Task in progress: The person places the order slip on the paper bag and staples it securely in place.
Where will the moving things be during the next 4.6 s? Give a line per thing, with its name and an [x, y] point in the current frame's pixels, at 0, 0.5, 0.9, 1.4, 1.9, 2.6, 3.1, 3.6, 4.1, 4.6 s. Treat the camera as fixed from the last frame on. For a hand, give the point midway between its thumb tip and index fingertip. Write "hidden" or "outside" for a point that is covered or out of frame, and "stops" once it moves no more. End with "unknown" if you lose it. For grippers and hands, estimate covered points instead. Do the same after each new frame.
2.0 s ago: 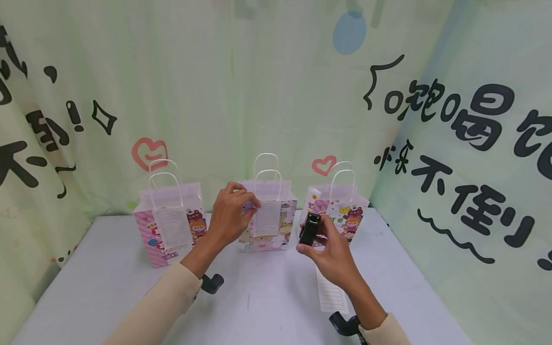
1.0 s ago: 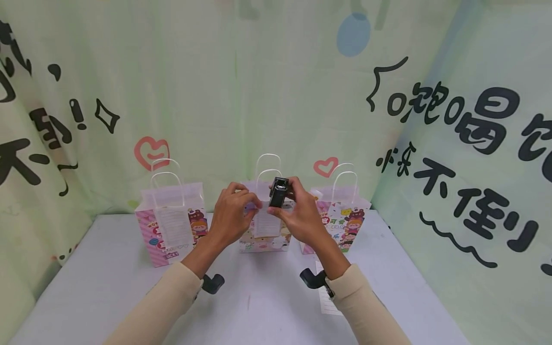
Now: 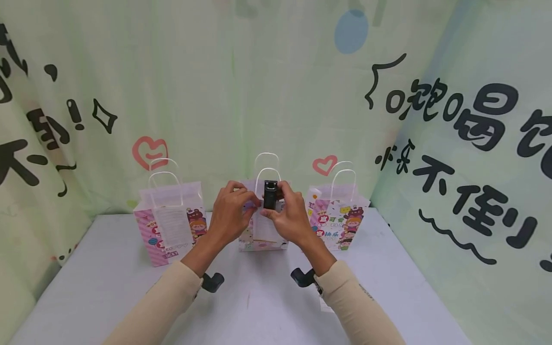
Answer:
black stapler: [270, 195] [272, 194] [289, 187] [300, 194] [317, 208] [338, 226] [350, 239] [361, 259] [363, 275] [364, 277]
right hand: [273, 199] [274, 198] [287, 189] [301, 196] [320, 208] [341, 225] [355, 237] [364, 256] [365, 272] [366, 275]

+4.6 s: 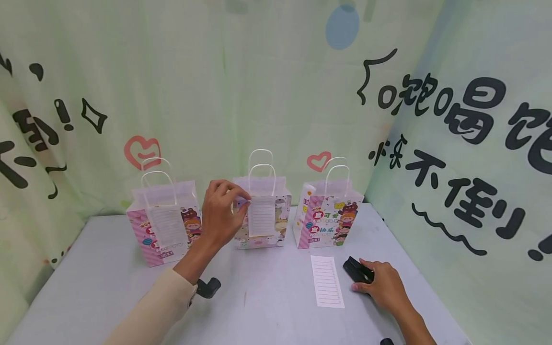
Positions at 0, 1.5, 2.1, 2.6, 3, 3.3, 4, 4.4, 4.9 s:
white paper order slip: [327, 281] [327, 281] [328, 281] [328, 283] [330, 272] [335, 247] [330, 223] [329, 221] [327, 218]
left hand: [258, 199] [330, 204] stops
right hand: [361, 270] [334, 268] [331, 270] [334, 270] [338, 260] [345, 239] [339, 214] [342, 214] [353, 238]

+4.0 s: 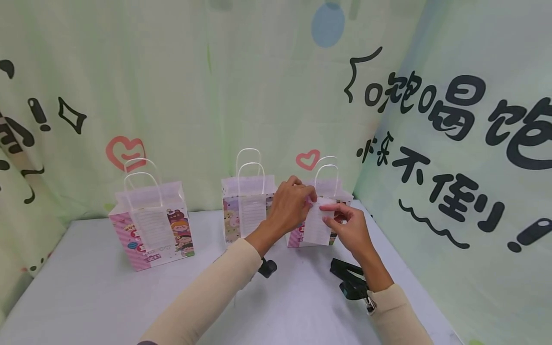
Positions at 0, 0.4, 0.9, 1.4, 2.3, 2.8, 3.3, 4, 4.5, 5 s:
black stapler: [348, 271] [348, 271] [348, 271] [348, 271] [341, 268] [340, 244] [338, 218] [333, 195] stops
right hand: [328, 212] [331, 212] [342, 236] [343, 257] [346, 270] [346, 245] [343, 219] [336, 193] [332, 192] [329, 194]

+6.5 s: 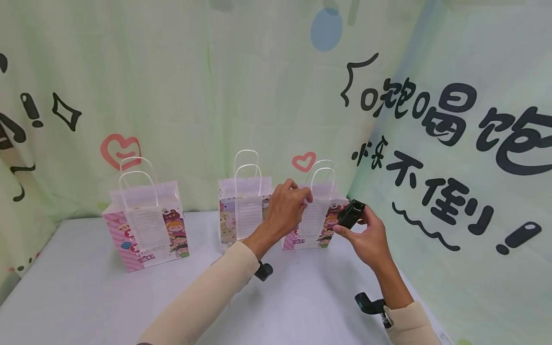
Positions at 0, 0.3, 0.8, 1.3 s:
black stapler: [350, 216] [348, 230] [347, 249] [348, 267]
right hand: [346, 215] [348, 229] [347, 250] [351, 267]

